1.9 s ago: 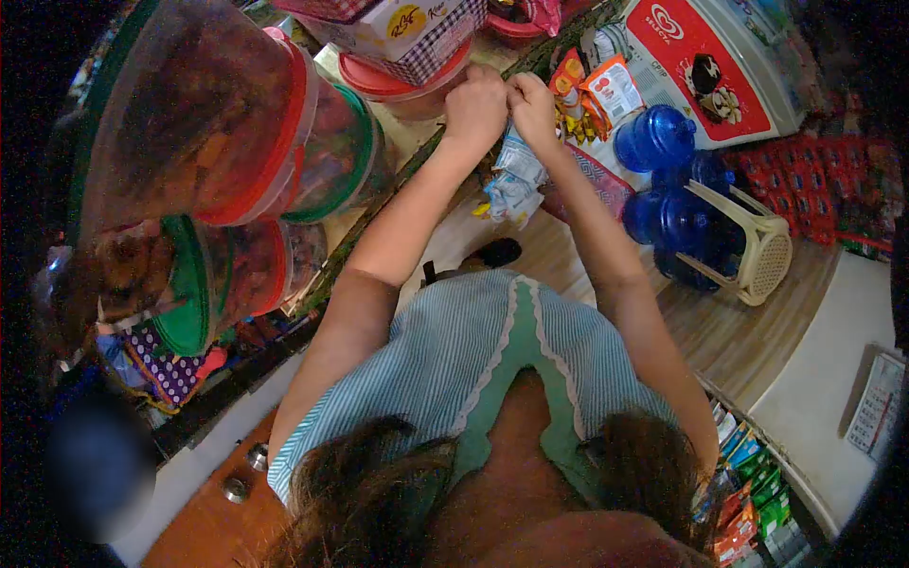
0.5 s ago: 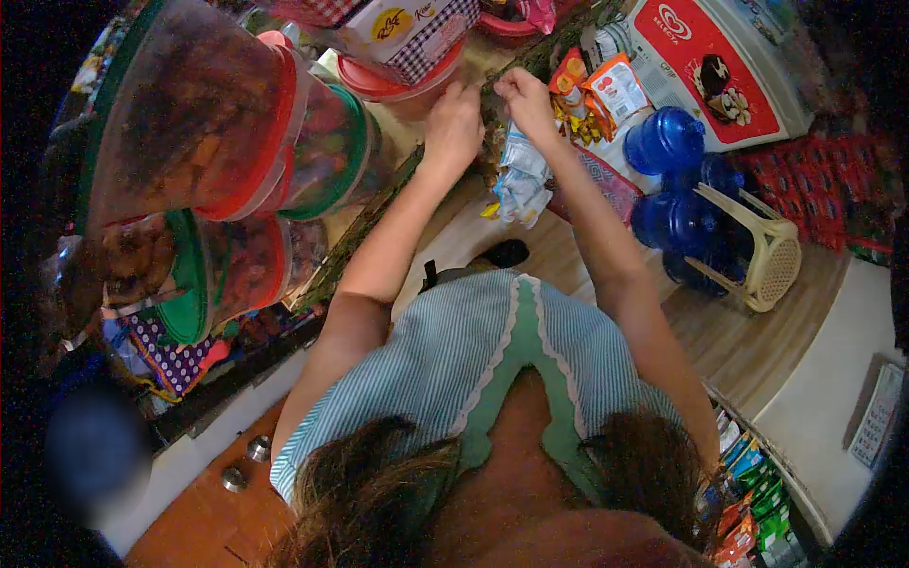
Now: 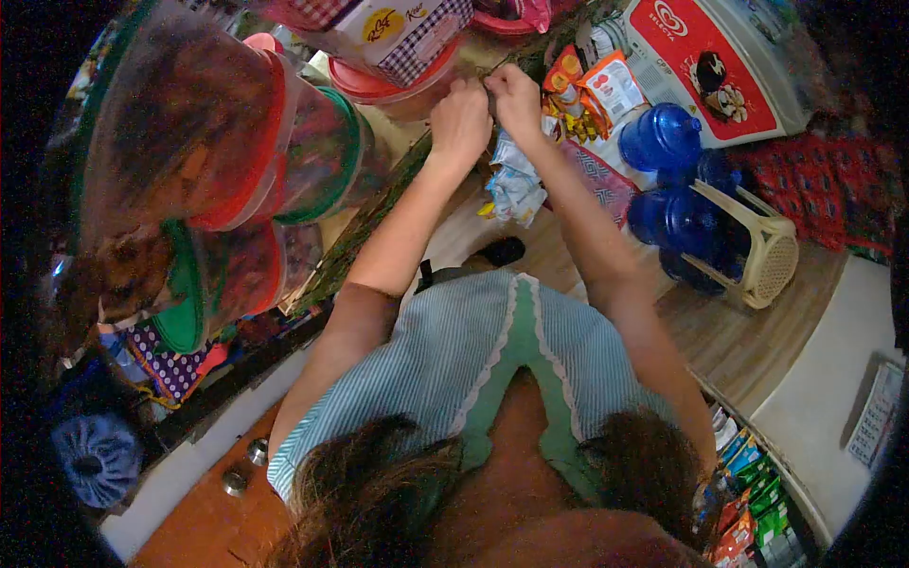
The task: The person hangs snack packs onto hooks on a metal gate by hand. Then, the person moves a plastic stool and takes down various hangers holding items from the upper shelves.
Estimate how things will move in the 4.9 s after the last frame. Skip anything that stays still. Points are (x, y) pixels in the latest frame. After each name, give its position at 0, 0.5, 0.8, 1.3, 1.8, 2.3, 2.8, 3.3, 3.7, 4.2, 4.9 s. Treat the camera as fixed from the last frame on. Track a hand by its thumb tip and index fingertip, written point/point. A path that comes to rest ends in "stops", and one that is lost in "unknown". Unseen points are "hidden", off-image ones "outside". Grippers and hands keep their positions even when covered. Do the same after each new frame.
hanger of light blue and white snack packs: (514, 180) (530, 192) (575, 251) (634, 401) outside outside outside outside stops
hanger of gold striped snack packs: hidden (527, 139) (527, 139) (527, 139) (527, 139) (527, 139) (527, 139) (527, 139) (527, 139) (519, 154) (500, 164)
left hand: (479, 110)/(473, 91) (492, 151)/(505, 129) (576, 220)/(584, 216) (642, 379)/(638, 381) outside outside outside outside (724, 423)/(735, 405) (519, 140)/(519, 128) (493, 76)/(501, 62)
right hand: (488, 79)/(497, 80) (544, 143)/(546, 146) (617, 244)/(616, 242) (693, 449)/(689, 449) outside outside outside outside (775, 451)/(784, 446) (520, 107)/(529, 83) (503, 94)/(502, 80)

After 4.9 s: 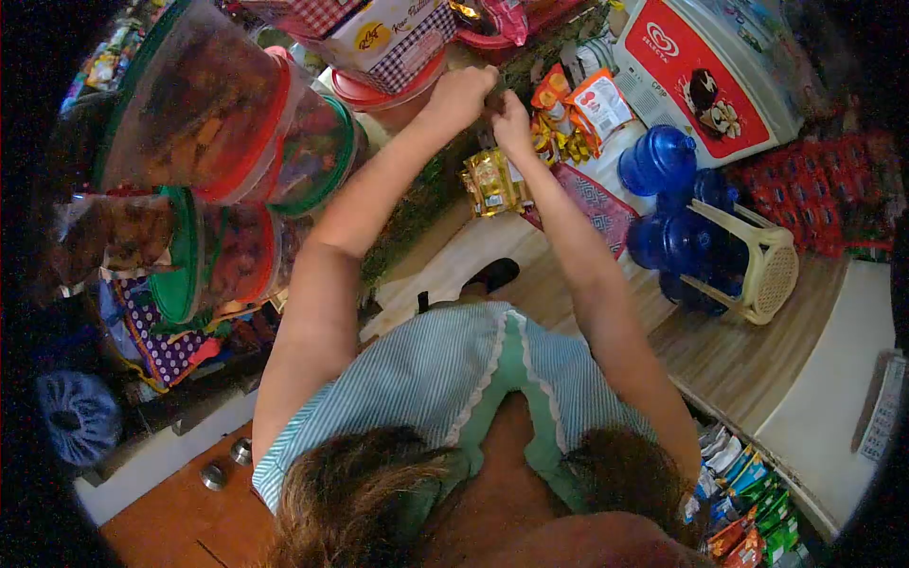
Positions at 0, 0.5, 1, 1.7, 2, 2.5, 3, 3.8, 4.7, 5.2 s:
hanger of gold striped snack packs: (493, 180) (514, 191) (645, 368) outside outside outside outside stops
left hand: (478, 89)/(486, 76) (505, 115)/(519, 101) (761, 328)/(786, 287) (762, 559)/outside outside outside (693, 562)/(690, 561) (573, 109)/(569, 100) (547, 107)/(548, 96) (567, 35)/(570, 28)
right hand: (491, 109)/(491, 96) (510, 125)/(502, 106) (746, 360)/(746, 353) unknown

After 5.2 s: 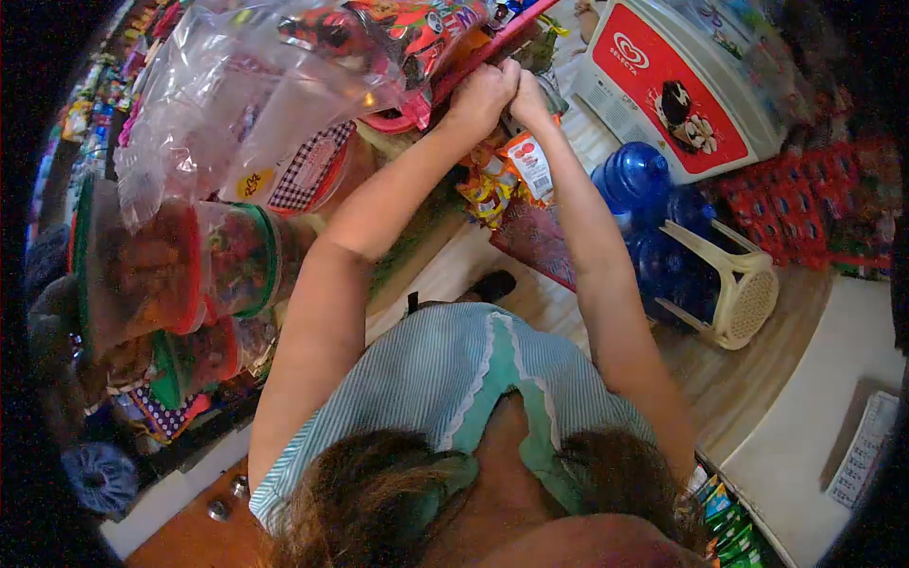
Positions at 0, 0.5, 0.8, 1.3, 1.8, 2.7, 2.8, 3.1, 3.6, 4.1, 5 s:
hanger of orange-white and yellow snack packs: (523, 168) (525, 170) (517, 169) (525, 199) (651, 370) (726, 559) (735, 551) (732, 538) (730, 529) stops
hanger of orange, yellow and brown chip packs: (480, 163) (480, 163) (480, 163) (480, 163) (480, 163) (480, 163) (480, 163) (480, 163) (480, 163) (488, 170) (495, 191)
left hand: (497, 85)/(500, 76) (499, 95)/(504, 84) (497, 94)/(502, 83) (517, 134)/(530, 110) (648, 305)/(640, 314) (755, 551)/(741, 558) (765, 539)/(751, 548) (765, 530)/(749, 536) (743, 447)/(749, 441) (507, 220)/(507, 210) (483, 147)/(479, 140)
right hand: (499, 81)/(497, 77) (502, 93)/(498, 80) (498, 89)/(496, 80) (525, 130)/(523, 121) (754, 372)/(755, 372) unknown

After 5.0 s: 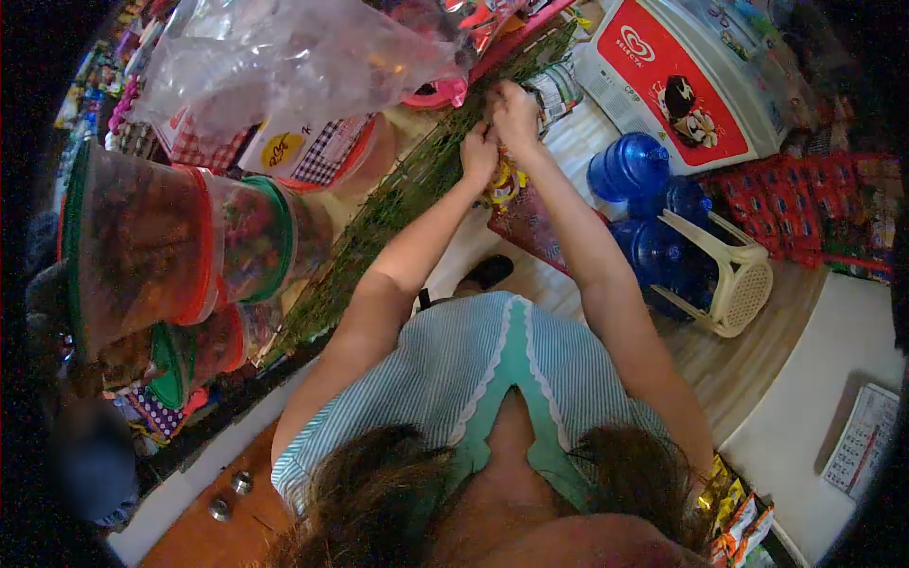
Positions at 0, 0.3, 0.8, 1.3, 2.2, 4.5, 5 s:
hanger of orange, yellow and brown chip packs: (506, 176) (511, 176) (571, 213) (631, 412) outside hidden outside
left hand: (499, 131)/(493, 124) (496, 121)/(495, 119) (579, 206)/(582, 197) (657, 409)/(657, 405) outside unknown
right hand: (494, 95)/(495, 90) (495, 80)/(498, 76) (610, 188)/(609, 188) (699, 432)/(700, 431) outside unknown

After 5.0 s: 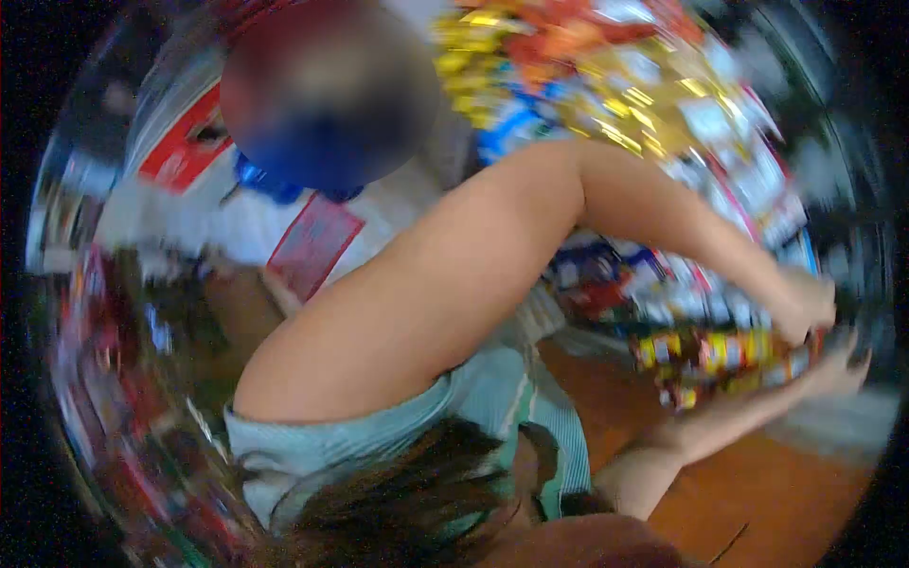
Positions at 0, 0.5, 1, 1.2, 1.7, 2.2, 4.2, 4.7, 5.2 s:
hanger of green, brown and white snack packs: (162, 265) (162, 265) (162, 265) (165, 272) (156, 270) (177, 259) hidden (540, 6) (540, 6)
left hand: (795, 338)/(805, 325) (187, 216)/(185, 195) (150, 358)/(148, 350) (150, 365)/(148, 362) (165, 348)/(163, 345) (159, 322)/(156, 316) unknown
right hand: (856, 325)/(864, 336) (209, 130)/(210, 113) (117, 283)/(112, 274) (123, 281)/(119, 273) (107, 276)/(108, 272) (129, 242)/(133, 238) unknown

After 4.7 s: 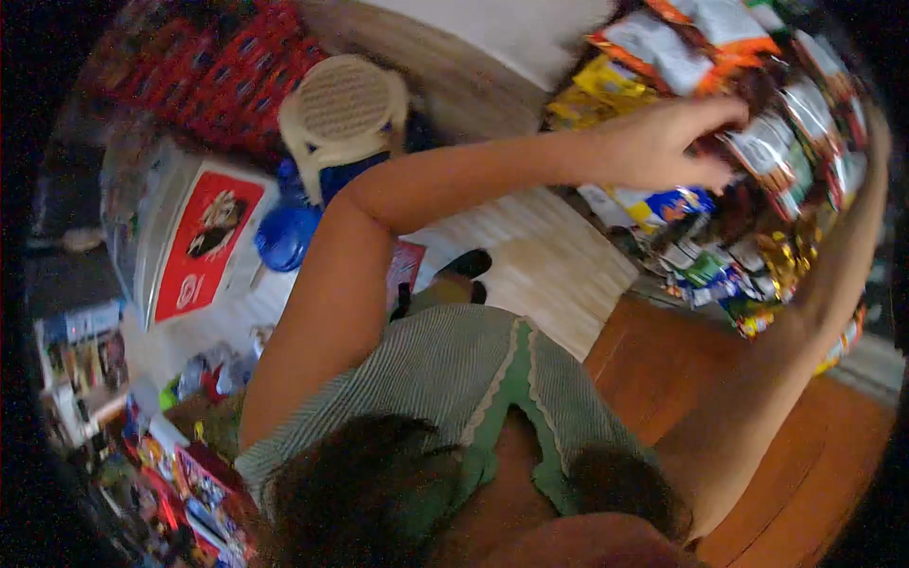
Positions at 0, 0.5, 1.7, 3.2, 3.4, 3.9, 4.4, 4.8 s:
beige plastic stool: (345, 114) (350, 118) (218, 271) (248, 261) (273, 257) (505, 278) (570, 327) (552, 316)
left hand: (721, 171)/(736, 131) (306, 100)/(300, 97) (170, 289)/(173, 283) (202, 263)/(198, 249) (214, 274)/(204, 252) (500, 265)/(495, 243) (594, 298)/(599, 297) (557, 276)/(564, 277)

